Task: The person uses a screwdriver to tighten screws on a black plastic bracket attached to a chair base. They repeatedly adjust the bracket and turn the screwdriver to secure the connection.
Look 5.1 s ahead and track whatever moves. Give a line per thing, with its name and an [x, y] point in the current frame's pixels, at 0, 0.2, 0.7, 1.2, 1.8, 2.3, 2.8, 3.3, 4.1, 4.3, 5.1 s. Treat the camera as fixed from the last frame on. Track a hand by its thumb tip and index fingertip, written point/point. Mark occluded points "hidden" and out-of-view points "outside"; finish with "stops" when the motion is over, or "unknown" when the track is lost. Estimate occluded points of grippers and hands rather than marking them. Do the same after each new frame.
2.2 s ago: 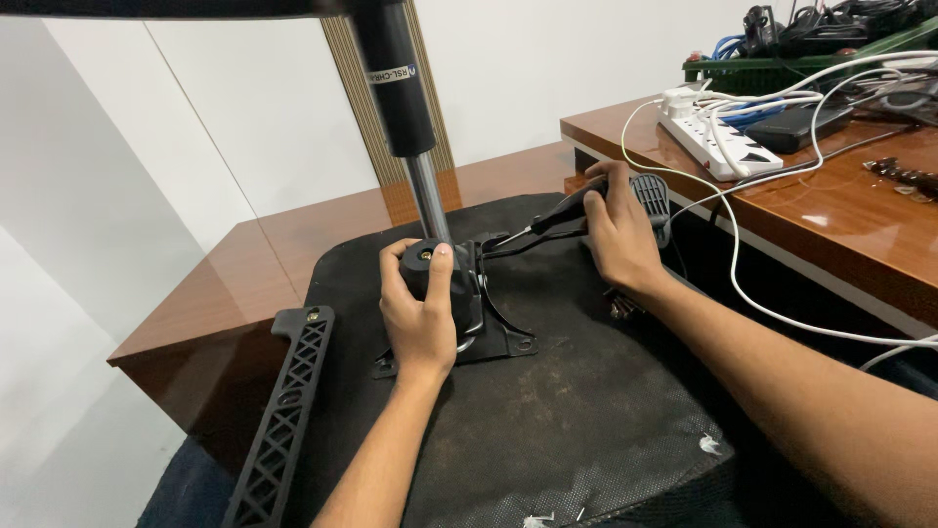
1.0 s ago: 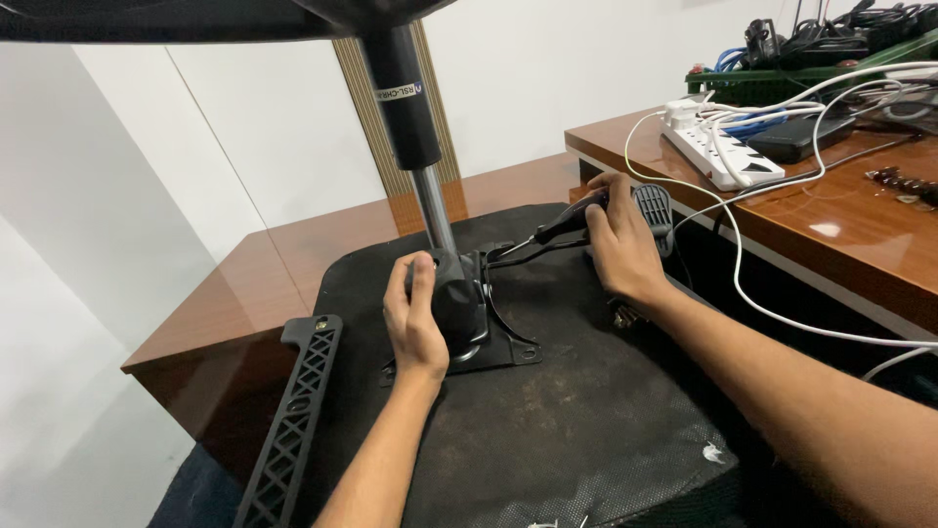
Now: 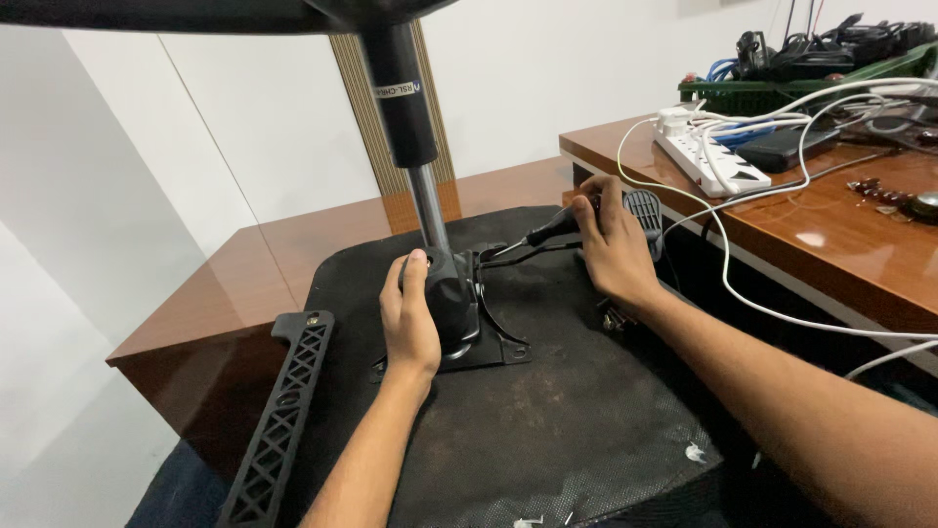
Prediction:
right hand: [579, 199]/[588, 195] [576, 209]/[586, 189] [579, 198]/[585, 182] [582, 200]/[592, 181] [579, 202]/[583, 193] [576, 199]/[584, 183] [576, 197]/[591, 177] [576, 208]/[596, 194] [571, 211]/[594, 190] [565, 207]/[583, 194] [570, 203]/[582, 188]

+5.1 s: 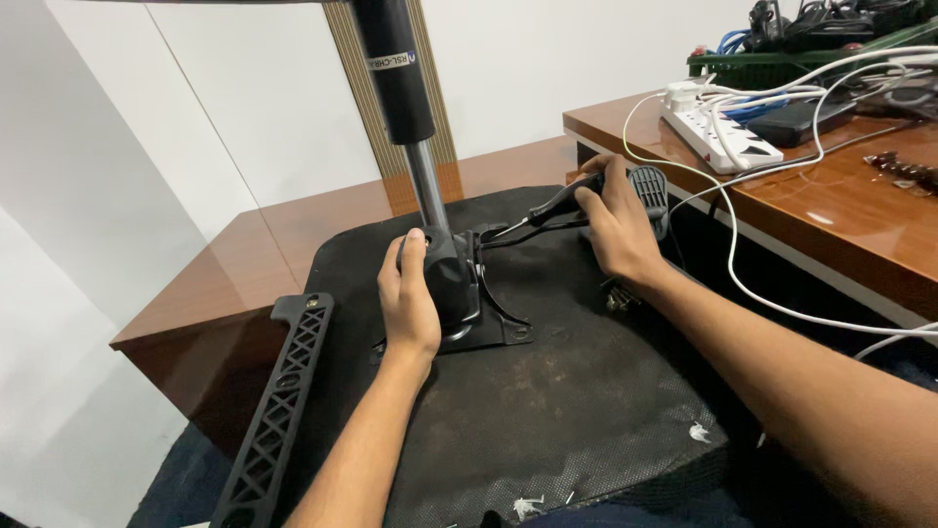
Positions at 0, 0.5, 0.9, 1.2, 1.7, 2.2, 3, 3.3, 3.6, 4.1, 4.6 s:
black-handled screwdriver: [548, 210] [549, 212] [549, 208] [551, 209] [553, 211] [582, 231] [569, 244] stops
left hand: [411, 236]/[436, 248] [412, 233]/[436, 254] [413, 232]/[436, 256] [412, 234]/[438, 250] [415, 231]/[440, 250] [414, 229]/[436, 246] [456, 238]/[415, 230] [502, 271]/[495, 235] [533, 311]/[538, 304] [545, 324]/[523, 260] [546, 327]/[536, 271]
right hand: [575, 180]/[587, 165] [579, 190]/[590, 169] [577, 188]/[592, 175] [584, 188]/[591, 164] [574, 198]/[590, 182] [622, 182]/[626, 179] [619, 201]/[612, 190] [603, 201]/[611, 216] [610, 204]/[611, 196] [608, 211]/[616, 210] [604, 209]/[615, 216]

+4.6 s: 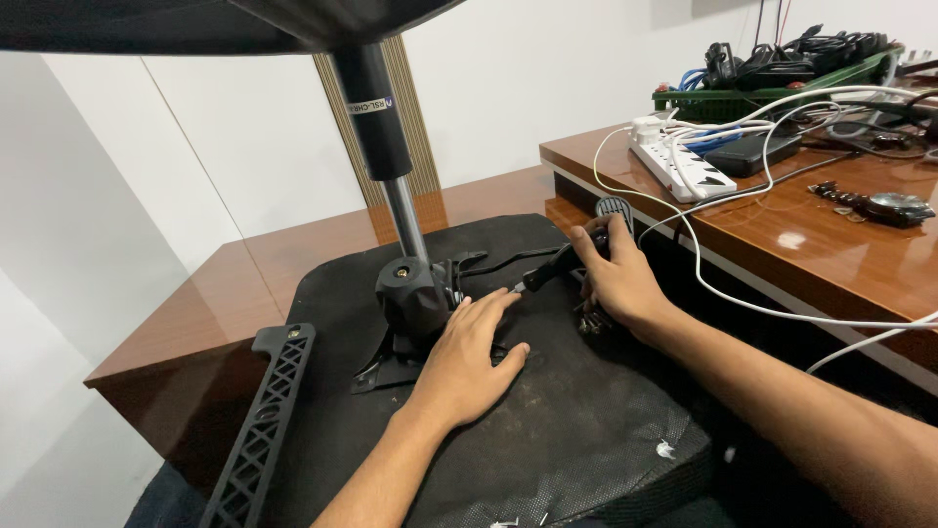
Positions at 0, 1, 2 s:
left hand: [524, 349]/[513, 295] [523, 351]/[517, 319] [525, 351]/[522, 330]

